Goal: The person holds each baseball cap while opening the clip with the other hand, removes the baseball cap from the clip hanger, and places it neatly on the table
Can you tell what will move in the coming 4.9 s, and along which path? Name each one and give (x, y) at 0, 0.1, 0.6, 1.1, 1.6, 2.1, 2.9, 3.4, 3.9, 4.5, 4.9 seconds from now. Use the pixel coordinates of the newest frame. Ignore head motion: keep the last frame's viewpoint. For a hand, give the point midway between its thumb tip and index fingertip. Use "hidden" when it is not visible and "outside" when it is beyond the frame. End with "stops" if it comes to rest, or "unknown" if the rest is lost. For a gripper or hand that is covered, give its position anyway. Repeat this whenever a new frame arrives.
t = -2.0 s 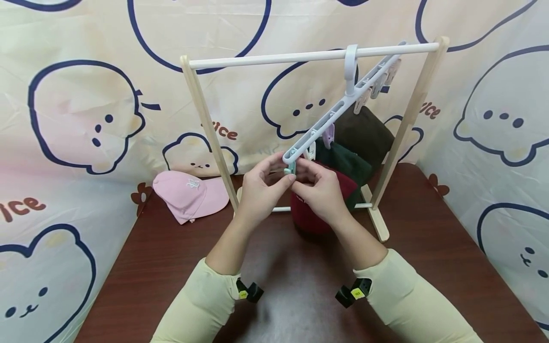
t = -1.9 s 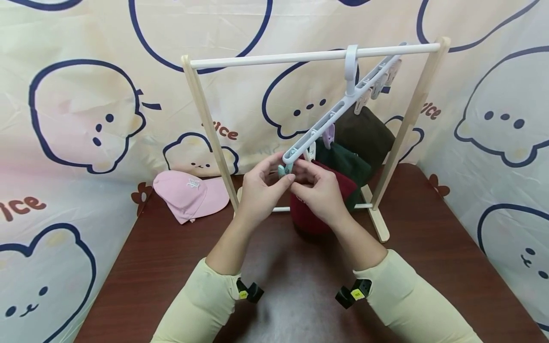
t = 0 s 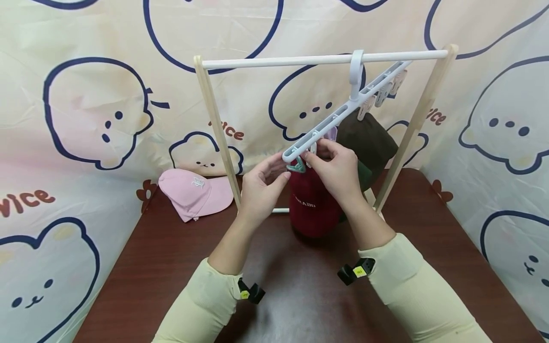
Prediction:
dark red baseball cap: (314, 201) (314, 201) (314, 201) (314, 201) (314, 201) (327, 209) (331, 212) stops
left hand: (283, 161) (281, 161) (300, 175) (308, 178) (304, 175) (303, 168) stops

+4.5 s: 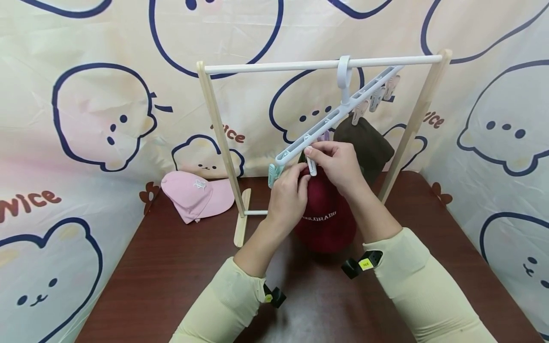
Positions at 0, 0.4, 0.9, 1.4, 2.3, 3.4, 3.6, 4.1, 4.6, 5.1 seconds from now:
dark red baseball cap: (323, 212) (324, 212) (324, 210) (325, 213) (322, 221) (307, 230) (292, 233) (282, 226) (285, 205) (283, 183)
left hand: (303, 169) (303, 170) (304, 172) (306, 176) (302, 190) (285, 196) (275, 197) (266, 192) (268, 177) (262, 161)

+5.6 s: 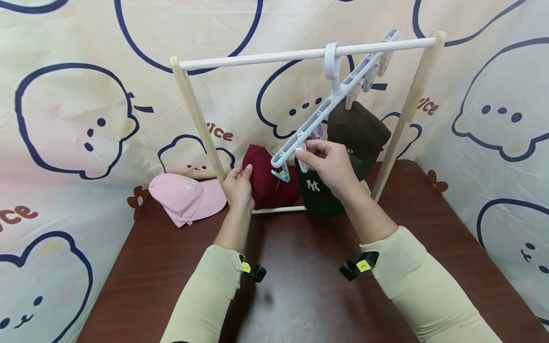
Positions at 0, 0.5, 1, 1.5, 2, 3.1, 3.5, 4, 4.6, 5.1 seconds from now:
dark red baseball cap: (269, 179) (271, 180) (275, 194) (269, 188) (267, 189) (244, 183) stops
pale blue clip hanger: (335, 98) (335, 98) (335, 98) (335, 98) (335, 98) (334, 100) (330, 101) (324, 102) (316, 105) (317, 106)
left hand: (244, 162) (249, 161) (245, 167) (241, 172) (245, 181) (246, 178) (273, 170) (272, 167) (266, 169) (257, 166)
right hand: (293, 149) (293, 149) (294, 150) (294, 149) (294, 149) (293, 151) (289, 151) (284, 153) (282, 154) (300, 131)

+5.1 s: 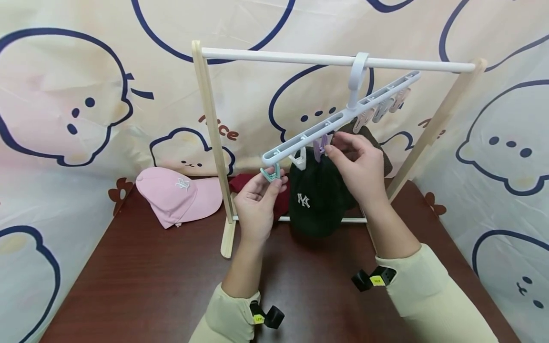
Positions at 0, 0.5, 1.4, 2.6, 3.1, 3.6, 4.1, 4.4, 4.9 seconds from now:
left hand: (272, 173) (273, 175) (303, 166) (307, 154) (310, 157) (311, 160) (313, 162) stops
right hand: (324, 140) (306, 138) (300, 136) (309, 134) (311, 136) stops

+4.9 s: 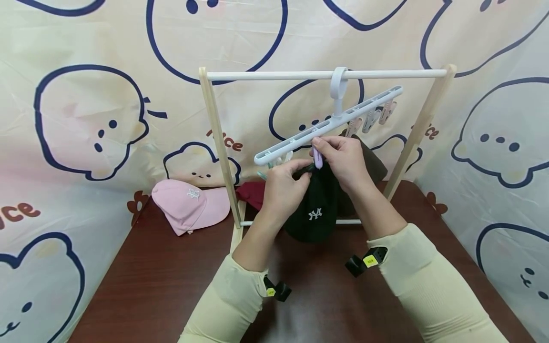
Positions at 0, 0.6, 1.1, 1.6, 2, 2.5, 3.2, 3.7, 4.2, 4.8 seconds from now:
dark green baseball cap: (314, 205) (313, 211) (310, 227) (294, 241) (262, 252) (226, 264) (186, 255) (187, 256) (197, 260) (197, 260)
left hand: (307, 166) (308, 175) (302, 190) (275, 203) (241, 215) (181, 228) (127, 237) (126, 242) (127, 226) (235, 177)

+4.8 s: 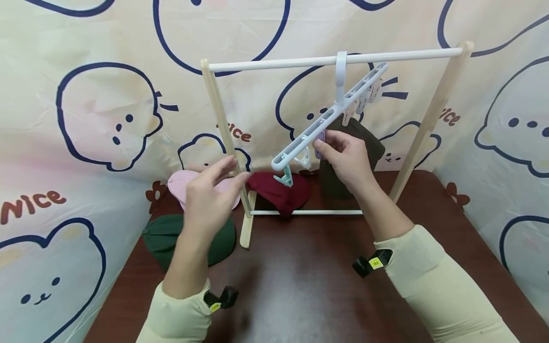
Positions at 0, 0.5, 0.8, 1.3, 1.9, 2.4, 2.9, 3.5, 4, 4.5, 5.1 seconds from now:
pale blue clip hanger: (336, 111) (338, 111) (336, 110) (326, 109) (322, 110) (323, 112) (327, 113) (328, 117) (324, 120) (322, 120) (314, 116)
dark brown baseball cap: (349, 158) (349, 158) (349, 158) (347, 165) (346, 171) (350, 177) (349, 178) (349, 183) (330, 188) (313, 203) (316, 180)
left hand: (236, 167) (292, 154) (279, 147) (248, 128) (241, 121) (248, 121) (267, 120) (296, 121) (312, 120) (316, 122) (301, 120)
right hand: (310, 137) (314, 139) (326, 143) (358, 127) (379, 102) (387, 108) (398, 113) (394, 122) (343, 138) (290, 166) (281, 151)

